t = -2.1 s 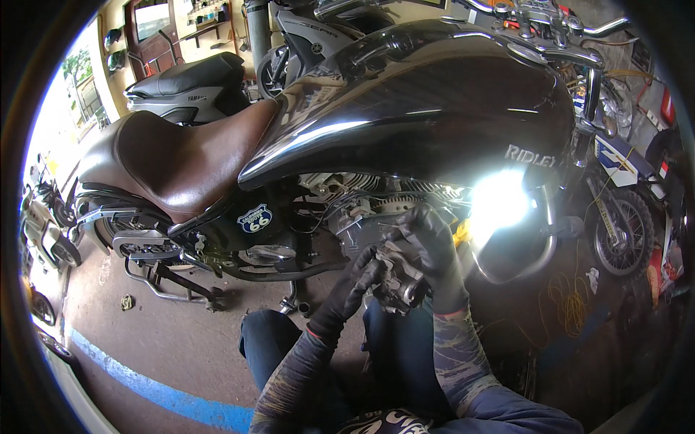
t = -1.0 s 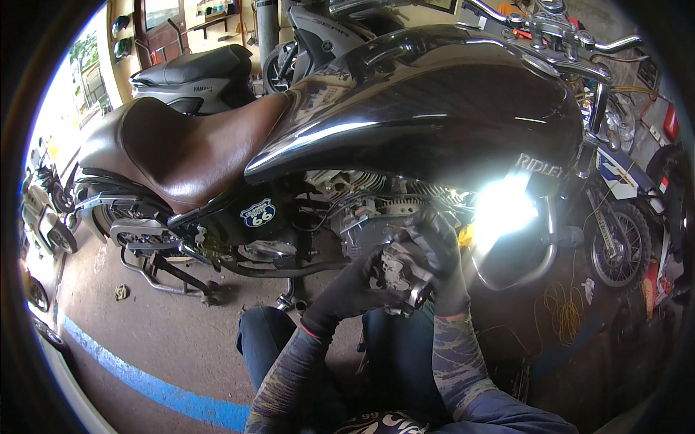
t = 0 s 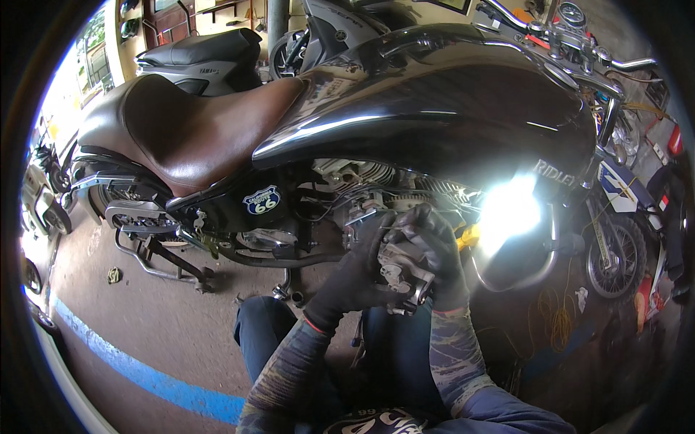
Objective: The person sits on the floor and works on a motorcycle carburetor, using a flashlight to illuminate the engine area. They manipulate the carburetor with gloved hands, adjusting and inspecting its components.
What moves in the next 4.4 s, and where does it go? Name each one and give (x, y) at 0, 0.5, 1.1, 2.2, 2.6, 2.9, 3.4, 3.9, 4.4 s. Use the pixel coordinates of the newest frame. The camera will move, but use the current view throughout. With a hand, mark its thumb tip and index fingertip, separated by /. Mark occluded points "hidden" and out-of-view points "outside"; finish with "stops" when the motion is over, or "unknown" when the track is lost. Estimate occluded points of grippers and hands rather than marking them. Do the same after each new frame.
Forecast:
silver metal carburetor: (404, 275) (397, 262) (390, 263) (395, 261) (407, 267) (404, 262) (398, 261) (392, 262) (378, 255)
left hand: (407, 297)/(391, 213) (401, 275)/(388, 221) (362, 252)/(367, 235) (348, 239)/(370, 226) (360, 247)/(369, 231) (356, 239)/(381, 227) (349, 232)/(376, 222) (346, 231)/(370, 221) (324, 239)/(336, 211)
right hand: (414, 223)/(404, 223) (444, 216)/(440, 207) (432, 268)/(432, 258) (461, 244)/(456, 231) (485, 246)/(472, 225) (460, 254)/(463, 234) (443, 250)/(443, 231) (467, 260)/(455, 219) (440, 253)/(442, 242)

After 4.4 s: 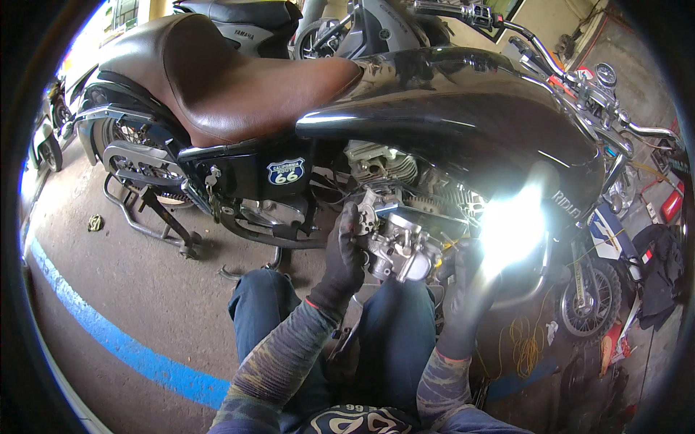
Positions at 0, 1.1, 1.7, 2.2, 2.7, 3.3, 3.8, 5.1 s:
left hand: (346, 222)/(358, 198) (364, 217)/(364, 216) (359, 228)/(358, 210) (359, 230)/(357, 205) (364, 214)/(363, 216) (362, 214)/(366, 218) (365, 219)/(362, 217) (365, 221)/(363, 224)
right hand: (459, 255)/(461, 246) (411, 268)/(415, 264) (424, 272)/(438, 250) (421, 271)/(426, 262) (427, 266)/(429, 263) (421, 273)/(427, 266) (420, 274)/(424, 270) (416, 278)/(416, 281)

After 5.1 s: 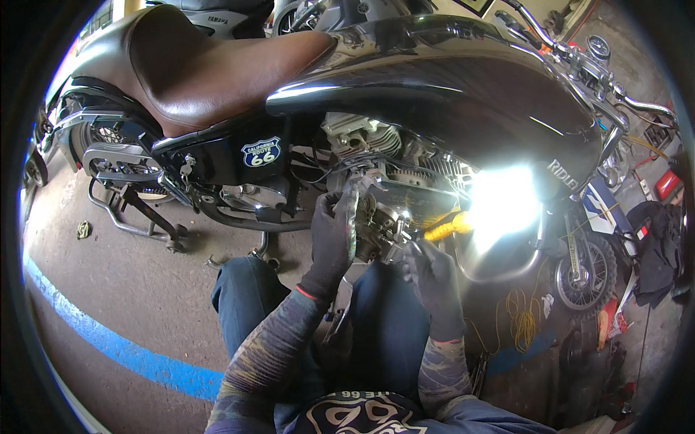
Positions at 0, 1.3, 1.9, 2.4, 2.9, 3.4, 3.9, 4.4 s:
right hand: (404, 251)/(405, 255) (409, 242)/(415, 241) (399, 247)/(403, 247) (396, 246)/(402, 246) (402, 240)/(403, 243) (406, 241)/(401, 248) stops

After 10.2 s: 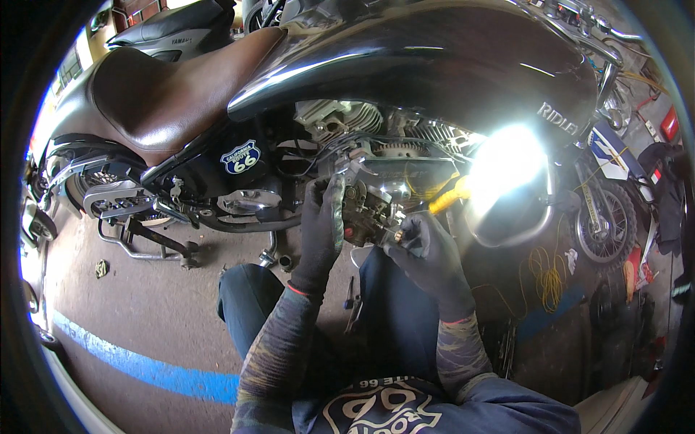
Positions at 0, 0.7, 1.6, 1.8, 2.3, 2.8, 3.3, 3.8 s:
silver metal carburetor: (369, 213) (369, 213) (369, 213) (369, 213) (368, 214) (380, 212) (382, 206) (377, 198)
left hand: (336, 183)/(339, 178) (337, 183)/(338, 178) (338, 182)/(341, 178) (339, 183)/(341, 180) (336, 183)/(338, 179) (341, 189)/(338, 180) (351, 185)/(344, 177) (354, 181)/(341, 167)
right hand: (396, 239)/(406, 233) (393, 235)/(406, 234) (392, 236)/(399, 241) (393, 238)/(403, 234) (393, 229)/(395, 236) (397, 233)/(404, 236) (405, 232)/(413, 229) (405, 224)/(412, 226)

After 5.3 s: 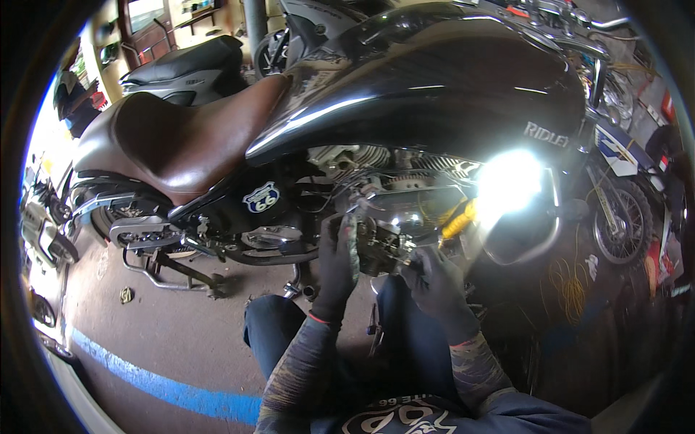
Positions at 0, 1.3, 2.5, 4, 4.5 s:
silver metal carburetor: (381, 248) (368, 242) (307, 232) (314, 241) (312, 240)
left hand: (348, 224)/(352, 216) (335, 221)/(336, 213) (285, 254)/(302, 234) (314, 263)/(312, 233) (297, 262)/(301, 237)
right hand: (403, 267)/(415, 259) (411, 235)/(403, 223) (325, 248)/(324, 214) (342, 216)/(314, 215) (351, 220)/(330, 211)

